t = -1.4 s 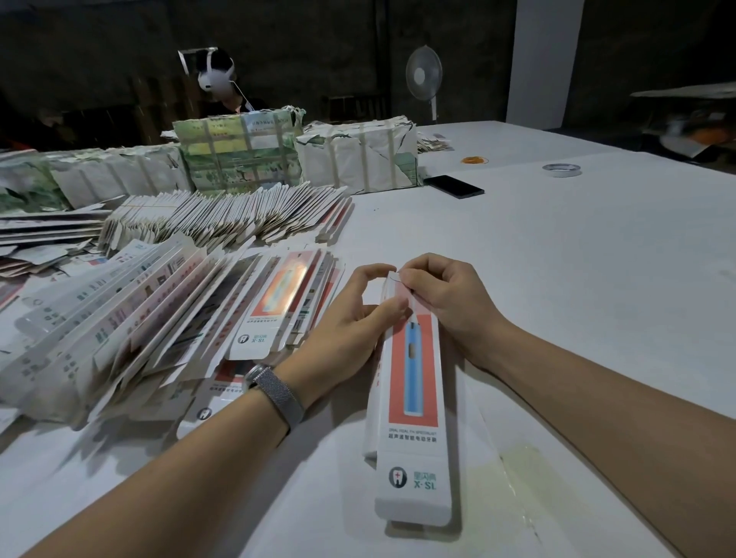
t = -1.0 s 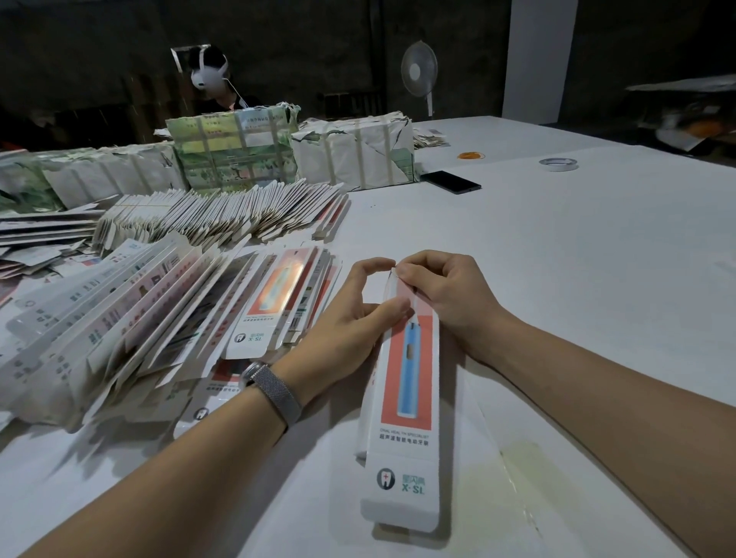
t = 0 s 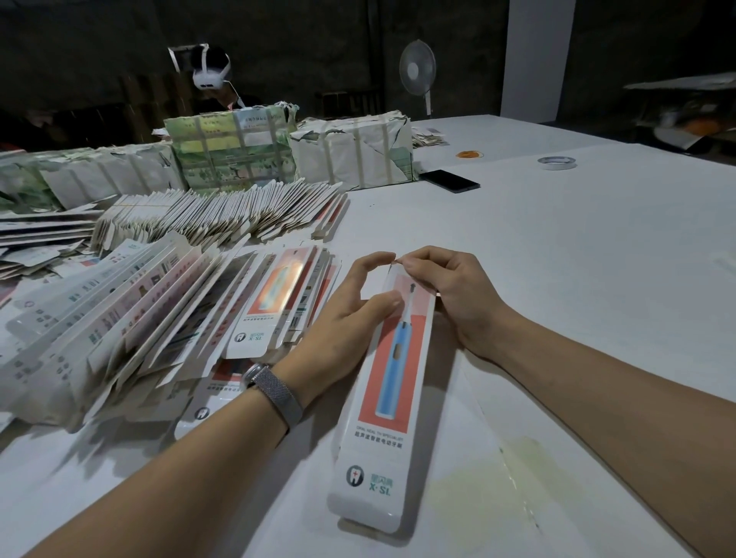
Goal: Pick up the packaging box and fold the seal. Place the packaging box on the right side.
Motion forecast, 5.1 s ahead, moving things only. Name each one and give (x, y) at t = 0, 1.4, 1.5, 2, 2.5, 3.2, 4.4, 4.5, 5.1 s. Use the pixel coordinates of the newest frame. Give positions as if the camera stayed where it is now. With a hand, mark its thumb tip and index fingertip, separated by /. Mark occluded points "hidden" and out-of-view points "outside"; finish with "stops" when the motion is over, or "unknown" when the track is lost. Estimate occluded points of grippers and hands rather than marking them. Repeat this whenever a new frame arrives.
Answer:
white and red toothbrush box: (388, 382) (400, 367) (408, 361) (431, 321) outside outside hidden hidden hidden
white and red toothbrush box: (271, 293) (271, 293) (271, 293) (271, 293) (271, 293) (271, 293) (292, 266) (293, 262) (374, 220)
left hand: (397, 293)/(397, 259) (382, 281)/(368, 262) (381, 278)/(365, 262) (377, 262)/(362, 251) (379, 282)/(380, 257) (382, 291)/(394, 276) (316, 293)/(339, 258) (314, 282)/(336, 250) (347, 233)/(359, 205)
right hand: (404, 261)/(396, 273) (396, 260)/(404, 267) (398, 260)/(398, 261) (380, 307)/(389, 263) outside (513, 259)/(504, 248) (386, 287)/(373, 286) (387, 286)/(373, 285) (371, 246)/(367, 251)

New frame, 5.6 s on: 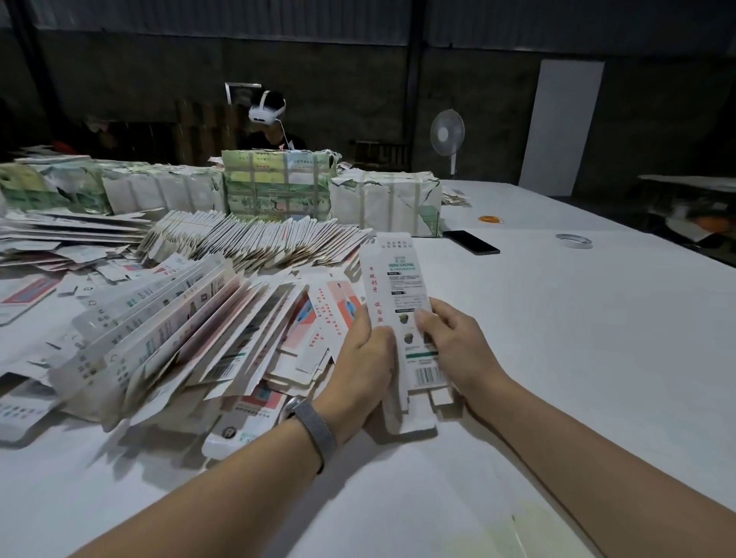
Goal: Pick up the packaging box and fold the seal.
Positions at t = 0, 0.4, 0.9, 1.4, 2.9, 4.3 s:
white and red toothbrush box: (400, 322) (413, 322) (417, 326) (413, 325) (413, 382) (415, 397)
left hand: (388, 330)/(398, 297) (423, 323)/(404, 301) (425, 323)/(419, 295) (392, 304)/(418, 310) (395, 305)/(397, 289) (402, 310)/(406, 297)
right hand: (416, 310)/(398, 305) (433, 303)/(407, 293) (422, 307)/(415, 277) (423, 303)/(420, 276) (420, 323)/(393, 322) (425, 311)/(414, 308)

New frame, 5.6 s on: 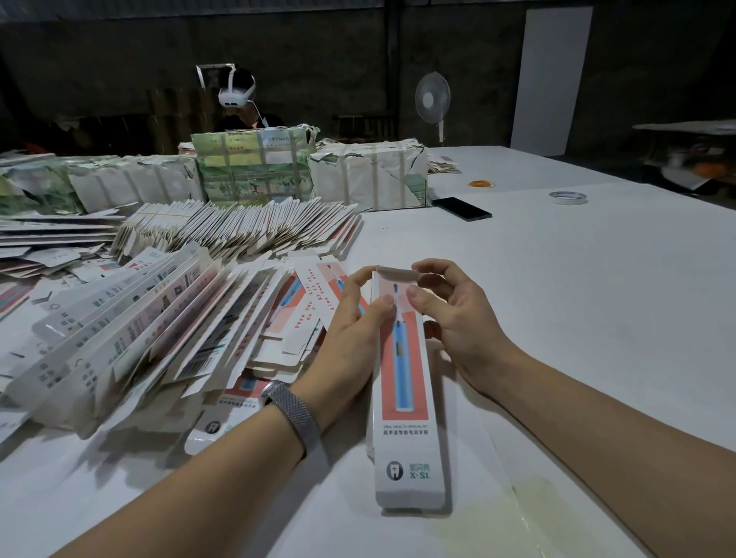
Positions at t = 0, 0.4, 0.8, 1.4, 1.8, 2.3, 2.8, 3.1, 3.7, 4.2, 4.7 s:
white and red toothbrush box: (403, 377) (406, 379) (405, 379) (416, 401) (418, 400) (422, 405) (419, 407) (417, 408) (418, 414) (414, 416) (416, 392)
left hand: (388, 292)/(382, 267) (392, 293)/(382, 274) (395, 294)/(384, 275) (410, 307)/(406, 286) (409, 305)/(405, 287) (422, 315)/(411, 279) (419, 315)/(413, 275) (418, 315)/(412, 272) (422, 319)/(418, 278) (417, 316)/(419, 287) (395, 295)/(396, 276)
right hand: (410, 282)/(412, 271) (412, 285)/(409, 274) (409, 287)/(409, 276) (414, 288)/(421, 301) (412, 289)/(408, 296) (420, 292)/(415, 297) (425, 290)/(413, 290) (426, 290)/(415, 291) (418, 292)/(422, 300) (419, 293)/(420, 299) (420, 286)/(420, 279)

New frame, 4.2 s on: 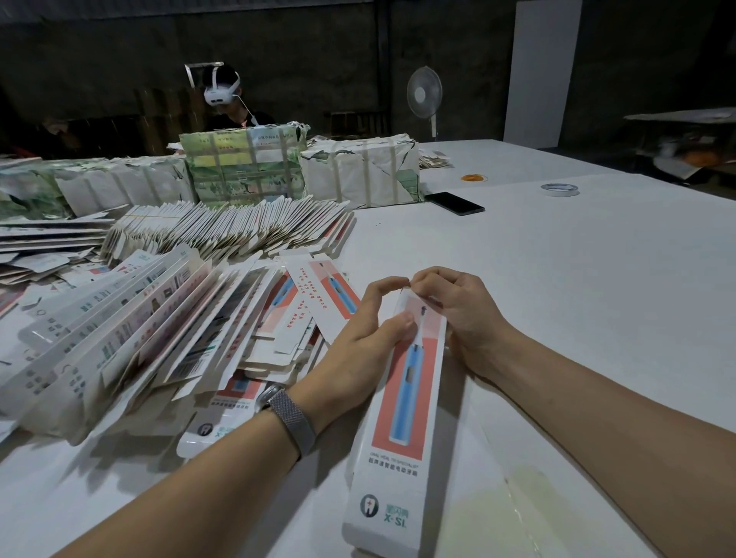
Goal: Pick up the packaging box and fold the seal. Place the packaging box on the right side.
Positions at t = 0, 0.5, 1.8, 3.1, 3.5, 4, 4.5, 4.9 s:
white and red toothbrush box: (403, 412) (401, 387) (407, 385) outside outside outside outside hidden
white and red toothbrush box: (329, 293) (329, 293) (329, 293) (329, 293) (329, 293) (330, 300) (341, 284) (382, 298)
left hand: (408, 312)/(410, 282) (386, 291)/(386, 272) (389, 293)/(378, 274) (383, 294)/(398, 291) (385, 297)/(404, 305) (336, 280)/(342, 274) (367, 290)/(309, 262) (403, 308)/(371, 268)
right hand: (410, 288)/(411, 294) (411, 281)/(410, 275) (404, 273)/(407, 281) outside (531, 303)/(522, 289) (343, 311)/(353, 277) (378, 294)/(381, 272) (433, 272)/(418, 278)

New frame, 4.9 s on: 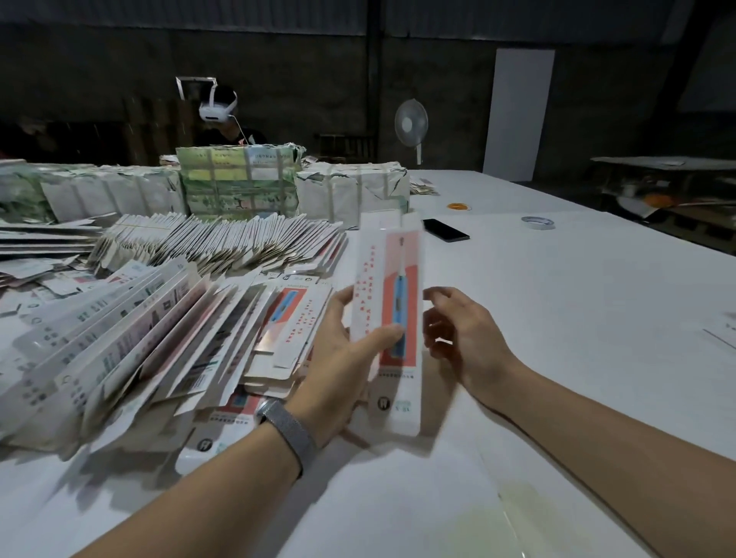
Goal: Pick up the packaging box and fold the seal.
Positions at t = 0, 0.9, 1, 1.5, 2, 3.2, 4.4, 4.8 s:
white and red toothbrush box: (391, 320) (411, 369) (416, 372) (425, 383) (426, 395) (402, 403) (410, 405) (411, 404)
left hand: (403, 329)/(372, 290) (388, 307)/(406, 316) (393, 306)/(408, 313) (438, 336)/(409, 295) (420, 325)/(418, 301) (384, 323)/(392, 299) (394, 320)/(389, 300) (393, 320)/(389, 297)
right hand: (430, 296)/(415, 301) (420, 302)/(394, 323) (432, 297)/(399, 318) (436, 298)/(418, 274) (429, 301)/(422, 269) (406, 319)/(404, 286) (408, 317)/(425, 270) (408, 316)/(415, 290)

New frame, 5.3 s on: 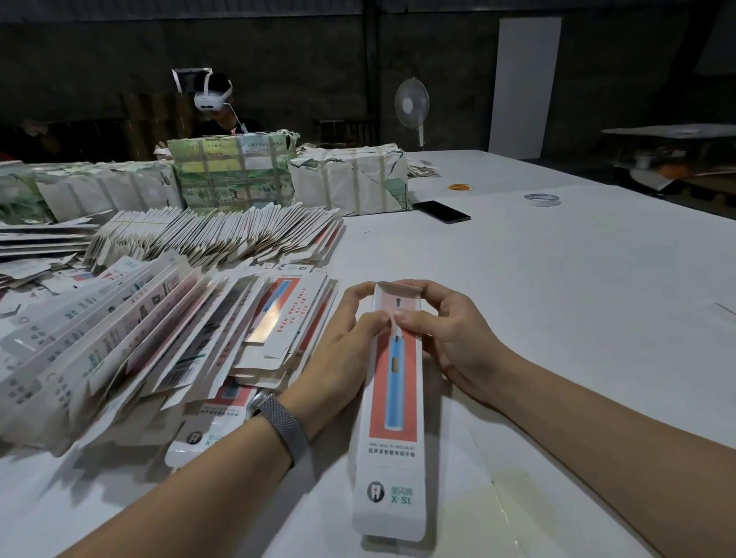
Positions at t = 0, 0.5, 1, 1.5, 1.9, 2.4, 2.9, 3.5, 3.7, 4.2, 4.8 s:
white and red toothbrush box: (393, 397) (395, 411) (397, 410) (389, 415) (391, 416) (392, 416) (389, 402) (393, 395) (391, 398) (404, 360) outside
left hand: (383, 309)/(387, 292) (395, 318)/(397, 297) (396, 316)/(398, 299) (402, 324)/(414, 312) (404, 323)/(414, 300) (404, 318)/(408, 296) (383, 307)/(385, 291) (379, 304)/(379, 280) (379, 308)/(381, 285) (374, 287)/(359, 262) (377, 301)/(391, 285)
right hand: (394, 312)/(389, 292) (406, 288)/(403, 308) (408, 299)/(405, 309) (408, 306)/(404, 315) (414, 300)/(405, 305) (416, 298)/(407, 304) (409, 295)/(406, 285) (403, 297)/(410, 293) (402, 296)/(411, 297) (365, 356)/(380, 291) outside

